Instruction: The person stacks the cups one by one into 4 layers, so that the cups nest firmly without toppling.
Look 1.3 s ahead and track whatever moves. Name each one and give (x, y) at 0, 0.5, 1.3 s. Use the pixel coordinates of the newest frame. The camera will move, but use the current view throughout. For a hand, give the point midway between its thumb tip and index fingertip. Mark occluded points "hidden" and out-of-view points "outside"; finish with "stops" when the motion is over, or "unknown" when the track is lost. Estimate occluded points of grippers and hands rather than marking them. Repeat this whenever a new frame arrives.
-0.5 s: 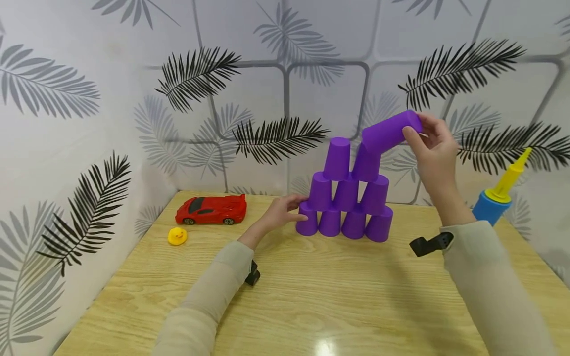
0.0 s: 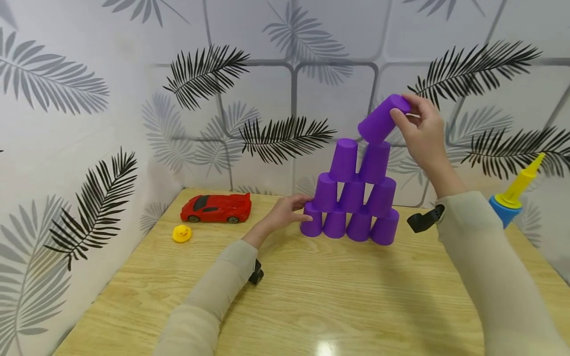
purple plastic cup: (382, 119) (370, 122) (365, 123)
right hand: (389, 109) (374, 109) (366, 110)

